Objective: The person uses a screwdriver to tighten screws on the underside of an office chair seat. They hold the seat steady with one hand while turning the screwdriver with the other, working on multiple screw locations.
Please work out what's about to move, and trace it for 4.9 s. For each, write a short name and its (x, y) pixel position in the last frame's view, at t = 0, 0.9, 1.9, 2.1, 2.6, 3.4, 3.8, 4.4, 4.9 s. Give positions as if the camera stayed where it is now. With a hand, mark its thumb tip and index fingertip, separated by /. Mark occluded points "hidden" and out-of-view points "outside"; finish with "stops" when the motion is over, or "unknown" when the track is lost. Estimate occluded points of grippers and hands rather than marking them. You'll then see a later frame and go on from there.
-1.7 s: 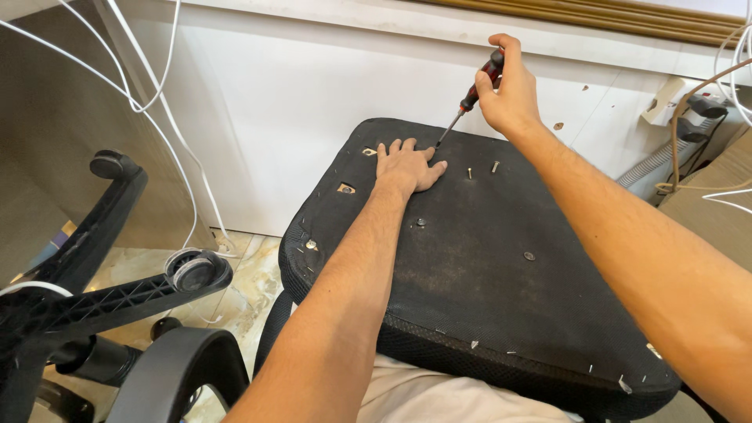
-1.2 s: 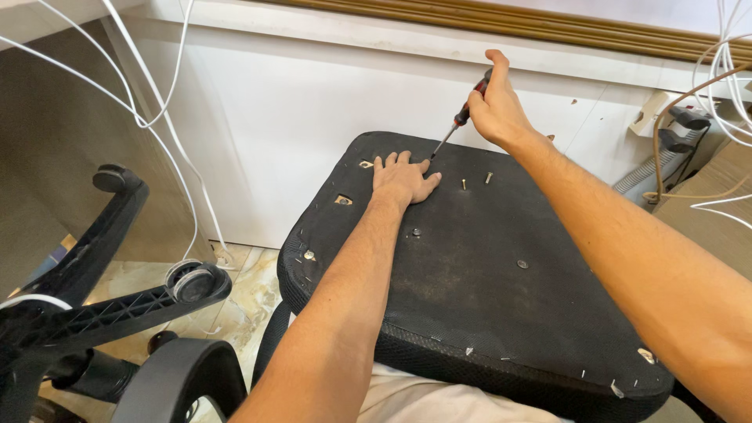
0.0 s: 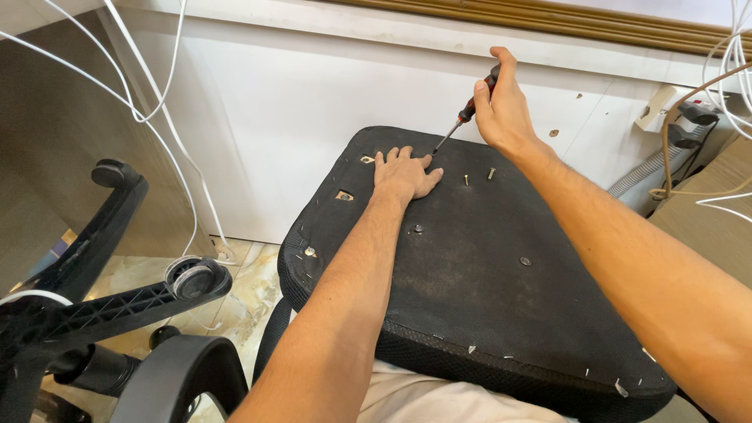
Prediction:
right hand: (479, 86)/(493, 48) (469, 80)/(478, 57) (470, 85)/(483, 60) (470, 82)/(483, 52) (468, 85)/(475, 57) (485, 91)/(495, 56) (486, 92)/(497, 65) (469, 88)/(477, 58) (477, 83)/(488, 44)

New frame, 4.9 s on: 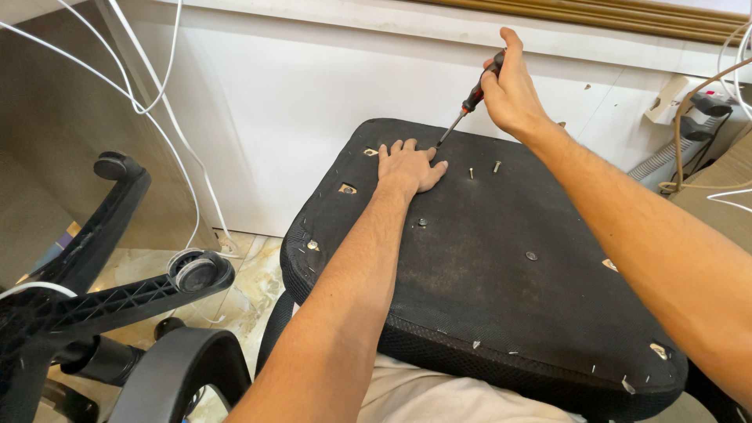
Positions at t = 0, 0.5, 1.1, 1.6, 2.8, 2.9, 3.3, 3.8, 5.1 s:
red and black screwdriver: (471, 101) (473, 103) (463, 87) (466, 82) (472, 87) (471, 86) (468, 86) (469, 85) (471, 95)
black office chair seat: (470, 256) (471, 257) (474, 256) (470, 255) (454, 256) (454, 256) (455, 254) (455, 254) (462, 258)
small black screw: (439, 145) (441, 142) (444, 135) (444, 133) (431, 128) (432, 128) (432, 128) (430, 127) (434, 137)
left hand: (444, 165)/(434, 150) (445, 162)/(434, 147) (450, 158)/(437, 137) (451, 157)/(438, 134) (435, 138)/(429, 130) (435, 137)/(431, 128) (431, 137)/(428, 126) (428, 137)/(429, 125) (429, 158)/(432, 130)
right hand: (486, 73)/(499, 31) (485, 76)/(501, 40) (471, 59)/(483, 17) (477, 55)/(488, 13) (495, 64)/(516, 31) (486, 64)/(509, 34) (477, 70)/(498, 29) (487, 60)/(502, 22) (484, 76)/(500, 29)

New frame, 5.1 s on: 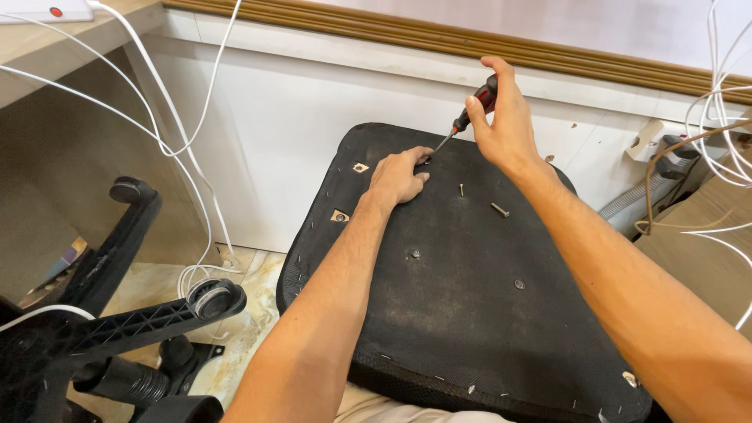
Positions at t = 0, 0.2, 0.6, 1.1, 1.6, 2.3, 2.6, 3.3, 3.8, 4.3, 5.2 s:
red and black screwdriver: (463, 120) (458, 118) (447, 119) (442, 129) (443, 123) (437, 111) (447, 108) (454, 113) (450, 109) stops
black office chair seat: (458, 273) (458, 271) (451, 262) (454, 264) (456, 261) (458, 253) (459, 253) stops
small black screw: (429, 157) (426, 158) (416, 157) (416, 167) (416, 160) (418, 151) (421, 150) (425, 152) stops
left hand: (425, 177)/(428, 149) (424, 178)/(426, 149) (431, 186)/(419, 163) (435, 195)/(423, 173) (435, 192)/(428, 170) (443, 188)/(443, 167) (447, 189)/(446, 167) (447, 192)/(426, 163) (446, 192)/(431, 163) unknown
right hand: (474, 102)/(488, 59) (471, 101)/(480, 56) (461, 109)/(471, 63) (455, 118)/(457, 77) (457, 102)/(454, 62) (447, 99)/(450, 61) (460, 94)/(467, 55) (464, 99)/(473, 60) (455, 85)/(462, 39) (461, 86)/(469, 49) (461, 87)/(466, 50)

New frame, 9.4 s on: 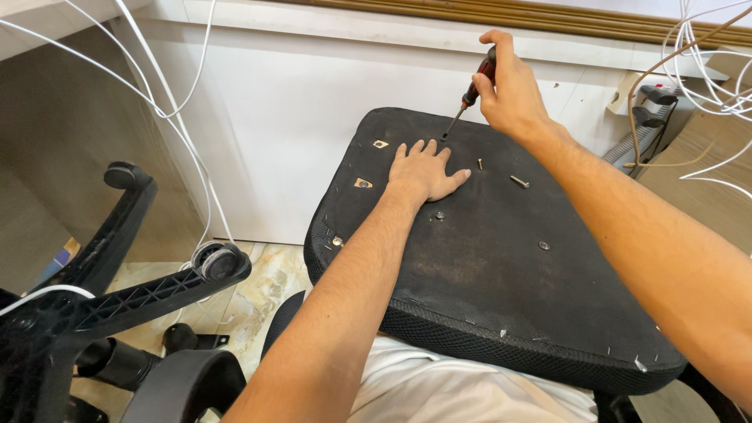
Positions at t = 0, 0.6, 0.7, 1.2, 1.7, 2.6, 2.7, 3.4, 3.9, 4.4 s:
right hand: (478, 79)/(489, 40) (492, 72)/(504, 30) (486, 76)/(497, 43) (473, 64)/(483, 31) (467, 73)/(474, 42) (484, 71)/(491, 33) (481, 73)/(490, 44) (479, 70)/(491, 42) (484, 65)/(485, 24) (481, 67)/(492, 40)

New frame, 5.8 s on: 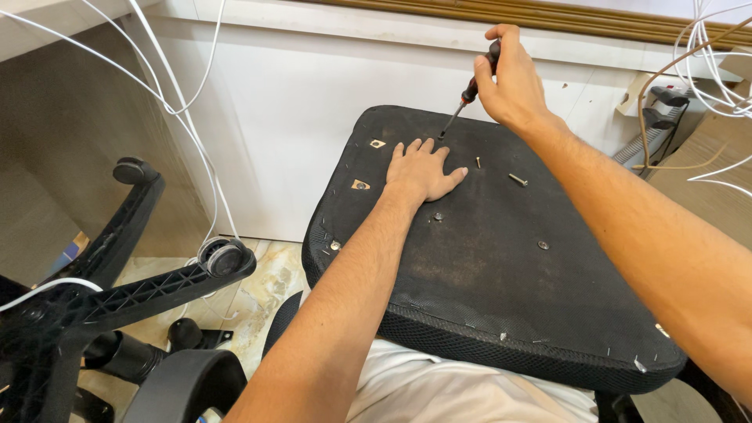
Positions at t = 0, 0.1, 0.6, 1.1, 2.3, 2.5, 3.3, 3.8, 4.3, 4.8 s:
right hand: (480, 64)/(490, 37) (486, 60)/(489, 32) (480, 65)/(488, 37) (497, 68)/(504, 31) (480, 63)/(493, 32) (475, 66)/(485, 42) (487, 70)/(499, 35) (476, 67)/(488, 44) (483, 70)/(491, 35) (487, 70)/(498, 45)

